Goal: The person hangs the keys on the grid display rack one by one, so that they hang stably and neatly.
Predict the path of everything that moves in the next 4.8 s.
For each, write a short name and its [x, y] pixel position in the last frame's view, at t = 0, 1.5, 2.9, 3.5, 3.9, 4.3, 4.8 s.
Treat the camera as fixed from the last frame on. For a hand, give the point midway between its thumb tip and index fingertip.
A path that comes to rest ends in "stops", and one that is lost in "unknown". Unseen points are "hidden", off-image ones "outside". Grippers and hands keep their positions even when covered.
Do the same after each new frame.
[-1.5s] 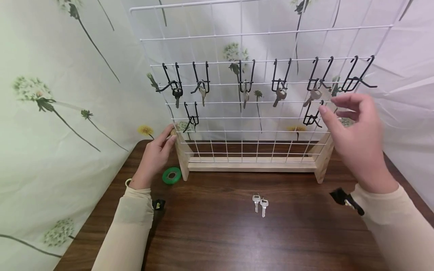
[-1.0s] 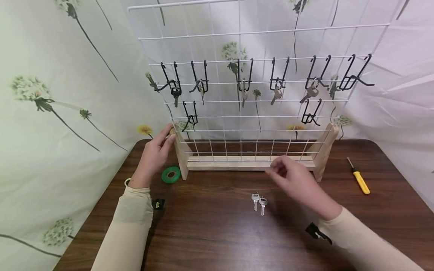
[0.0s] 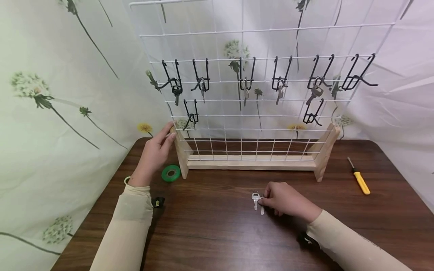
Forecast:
silver key with ring: [262, 205] [267, 204] [313, 144] [315, 141] [314, 139] [310, 137] [310, 131]
right hand: [254, 201] [257, 199] [303, 139] [307, 135] [306, 135] [304, 134] [302, 130]

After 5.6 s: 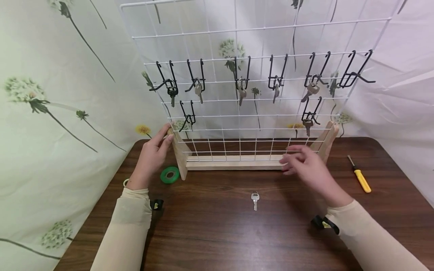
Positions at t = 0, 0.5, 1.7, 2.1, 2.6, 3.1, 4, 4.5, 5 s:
silver key with ring: [255, 200] [253, 201] [254, 199] [254, 199] [254, 199] [255, 201] [259, 200] [264, 202] [273, 190]
right hand: [276, 152] [247, 192] [246, 197] [245, 197] [244, 197] [245, 198] [249, 198] [253, 198] [260, 186]

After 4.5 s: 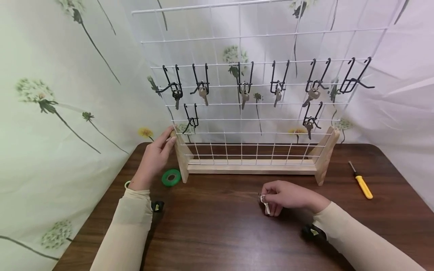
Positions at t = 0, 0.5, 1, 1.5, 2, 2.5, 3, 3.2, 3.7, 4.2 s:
silver key with ring: [265, 204] [274, 192] [288, 174] [326, 139] [358, 115] [365, 108] [363, 108] [361, 108] [355, 106] [351, 103]
right hand: [254, 201] [261, 189] [275, 168] [313, 135] [348, 108] [356, 101] [353, 101] [350, 101] [344, 101] [340, 102]

